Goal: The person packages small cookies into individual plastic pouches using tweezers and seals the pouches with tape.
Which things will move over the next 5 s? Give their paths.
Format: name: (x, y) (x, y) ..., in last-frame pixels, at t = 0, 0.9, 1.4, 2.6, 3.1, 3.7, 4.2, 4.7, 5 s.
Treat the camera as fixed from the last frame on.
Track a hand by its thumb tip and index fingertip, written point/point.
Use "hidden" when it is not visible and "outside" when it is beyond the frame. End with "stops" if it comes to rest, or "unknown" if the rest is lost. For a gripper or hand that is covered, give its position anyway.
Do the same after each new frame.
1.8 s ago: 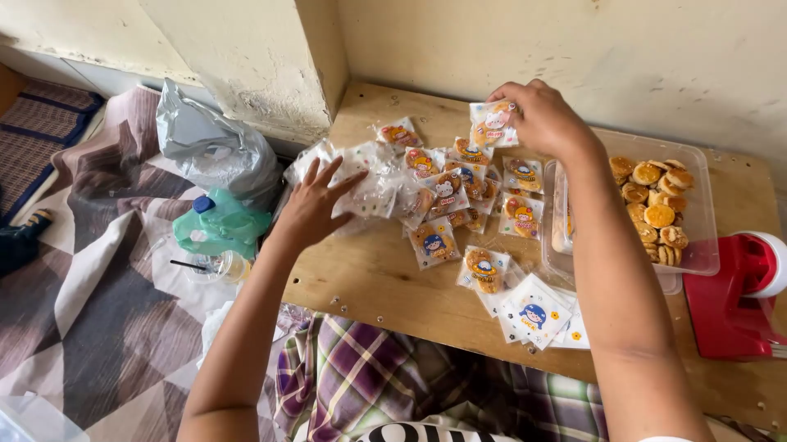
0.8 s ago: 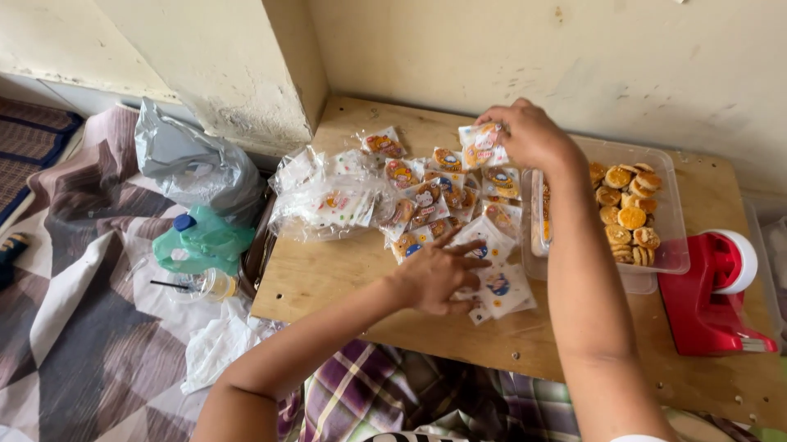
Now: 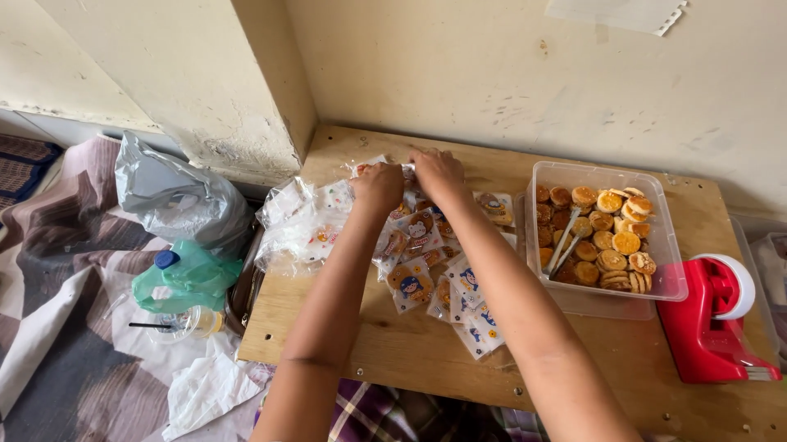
filled cookie pouch with orange print: (403, 172) (417, 186) stops
pouch with blue cartoon print: (466, 279) (474, 286) (491, 243) (449, 205) (431, 204) (421, 182) (436, 179) (428, 163) (458, 180)
empty white pouch: (475, 291) (477, 300) (496, 254) (485, 256) (475, 287) (491, 284) (489, 303) stops
empty white pouch: hidden (476, 292) (494, 249) (482, 243) (481, 255) (490, 250) (492, 214) (478, 274) (491, 300)
left hand: (392, 188)/(392, 177) (466, 287)/(464, 257) (484, 242)/(473, 225) (443, 187)/(439, 197) (422, 183)/(421, 193) (411, 160)/(405, 177) (425, 161)/(414, 182) (416, 145)/(405, 165) (445, 163)/(434, 180)
right hand: (423, 175)/(412, 168) (478, 298)/(488, 269) (493, 229)/(496, 223) (482, 247)/(486, 231) (475, 253)/(490, 247) (491, 257)/(495, 245) (485, 226)/(490, 212) (471, 271)/(466, 243) (482, 242)/(489, 199)

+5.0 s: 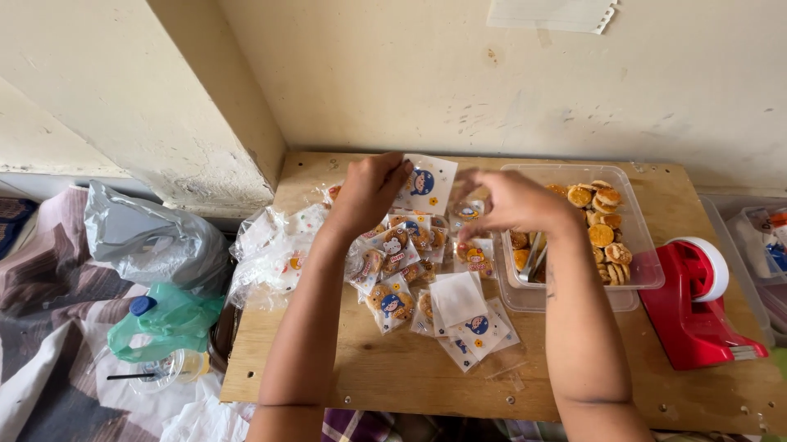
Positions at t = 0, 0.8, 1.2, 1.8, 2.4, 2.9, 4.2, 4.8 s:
pouch with blue cartoon print: (424, 184) (484, 135) (499, 145) (525, 161) (510, 166) (431, 133) (443, 152) (471, 154)
metal tweezers: (535, 255) (570, 239) (559, 228) (600, 168) (591, 144) (558, 201) (541, 208) (563, 203)
left hand: (406, 169)/(398, 187) (474, 118)/(471, 116) (488, 131)/(481, 128) (506, 163)/(507, 167) (493, 165)/(488, 165) (421, 126)/(412, 127) (434, 135)/(429, 149) (469, 138)/(466, 151)
right hand: (449, 241)/(455, 199) (547, 234)/(569, 234) (531, 226)/(542, 228) (572, 168)/(571, 164) (549, 164)/(560, 152) (539, 223)/(556, 214) (545, 210)/(554, 213) (571, 209)/(573, 208)

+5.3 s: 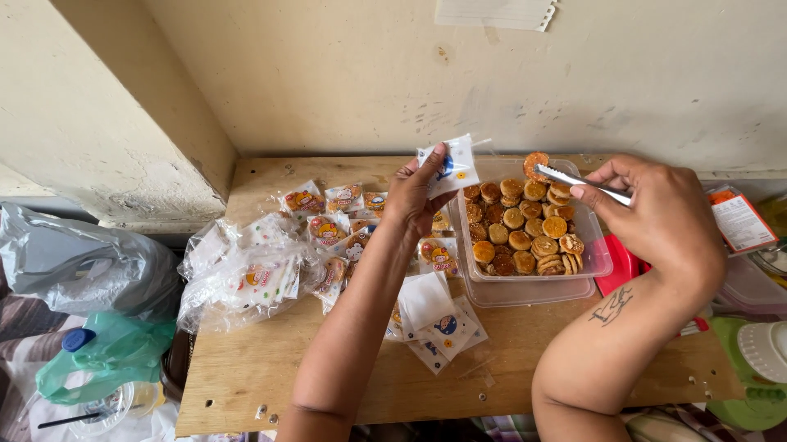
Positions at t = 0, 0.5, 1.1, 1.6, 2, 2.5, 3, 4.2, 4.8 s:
pouch with blue cartoon print: (449, 166) (469, 182) (473, 183) (512, 203) (519, 201) (491, 187) (481, 205) (428, 150) (426, 146)
metal tweezers: (583, 184) (566, 192) (555, 196) (573, 201) (575, 204) (544, 201) (533, 208) (515, 211) (513, 195)
small round cookie: (536, 166) (510, 179) (499, 186) (523, 191) (528, 191) (493, 196) (476, 205) (417, 168) (417, 165)
left hand: (441, 146)/(441, 153) (469, 162)/(460, 174) (480, 165)/(476, 171) (520, 193)/(519, 192) (535, 214)/(526, 208) (487, 184)/(496, 186) (485, 203)/(480, 207) (415, 140)/(416, 147) (414, 139)/(414, 144)
right hand: (581, 189)/(591, 188) (562, 198)/(568, 193) (553, 203)/(556, 198) (571, 211)/(572, 210) (574, 209)/(580, 208) (556, 212)/(543, 202) (517, 222)/(525, 217) (530, 214)/(533, 209) (519, 195)/(528, 204)

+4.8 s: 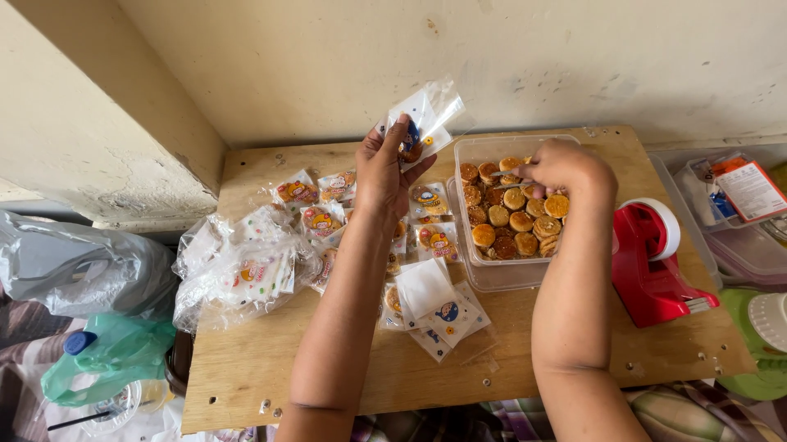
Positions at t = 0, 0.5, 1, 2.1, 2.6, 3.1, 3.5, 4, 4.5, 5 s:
pouch with blue cartoon print: (418, 126) (417, 127) (420, 127) (417, 125) (426, 130) (435, 142) (463, 154) (465, 158) (437, 131) (436, 126)
metal tweezers: (513, 173) (523, 172) hidden (587, 155) (579, 153) (571, 130) (549, 136) (529, 144) (544, 163) (498, 209)
small round cookie: (409, 147) (410, 148) (411, 148) (409, 148) (414, 150) (420, 153) (443, 166) hidden hidden hidden
small round cookie: hidden hidden hidden (555, 155) (554, 154) (512, 126) (498, 140) (471, 154) (439, 121) (435, 113)
left hand: (405, 119)/(406, 125) (405, 119)/(406, 123) (406, 118)/(408, 123) (404, 118)/(403, 125) (410, 121)/(412, 124) (413, 128)/(422, 135) (443, 145)/(454, 151) (457, 140)/(466, 149) (437, 135)/(436, 134) (443, 121)/(440, 124)
right hand: (519, 173)/(528, 181) (521, 158)/(528, 181) (522, 157)/(531, 178) (594, 160)/(604, 153) (583, 156)/(590, 151) (573, 136)/(572, 122) (564, 147)/(563, 128) (532, 154)/(522, 133) (552, 164)/(551, 153) (476, 206)/(483, 189)

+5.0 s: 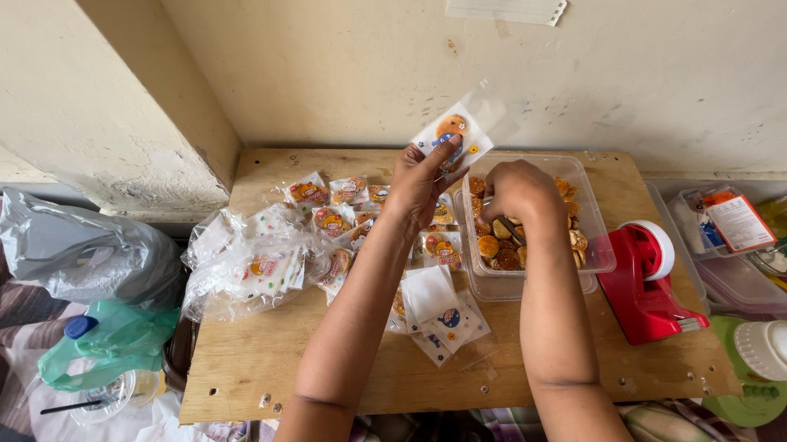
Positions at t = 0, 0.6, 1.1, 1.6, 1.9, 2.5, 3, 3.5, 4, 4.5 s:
pouch with blue cartoon print: (453, 140) (465, 139) (483, 150) (484, 135) (479, 133) (463, 141) (458, 152) (457, 164) (504, 134) (464, 136)
small round cookie: (453, 128) (464, 132) (483, 145) (484, 135) (479, 135) hidden hidden hidden hidden hidden
left hand: (460, 136)/(455, 138) (473, 141)/(468, 130) (464, 136)/(468, 130) (457, 136)/(464, 130) (451, 130)/(453, 135) (442, 126)/(438, 148) (434, 143)/(431, 162) (431, 148)/(427, 168) (519, 181)/(494, 129) (456, 134)/(465, 138)
right hand: (483, 219)/(491, 204) (486, 138)/(489, 135) (497, 135)/(505, 92) (498, 124)/(519, 95) (502, 122)/(506, 122) (476, 149)/(474, 127) (470, 153)/(467, 141) (459, 171)/(467, 173) (493, 121)/(501, 132) (511, 121)/(513, 107)

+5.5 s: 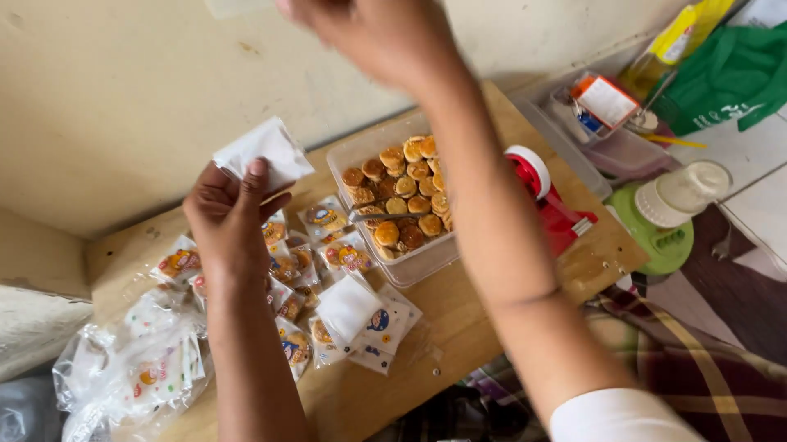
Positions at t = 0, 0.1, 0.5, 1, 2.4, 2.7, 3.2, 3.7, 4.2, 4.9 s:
pouch with blue cartoon print: (263, 157) (264, 152) (258, 149) (265, 150) (276, 150) (290, 152) (273, 151) (189, 157) (262, 147) (282, 147)
red tape dispenser: (547, 203) (547, 203) (547, 203) (547, 203) (534, 198) (512, 164) (450, 177) stops
left hand: (258, 163)/(253, 171) (255, 160)/(255, 168) (248, 158)/(256, 151) (254, 158)/(261, 154) (266, 161)/(272, 151) (282, 162)/(286, 149) (266, 161)/(270, 150) (187, 172)/(190, 158) (248, 161)/(256, 150) (262, 156)/(278, 142)

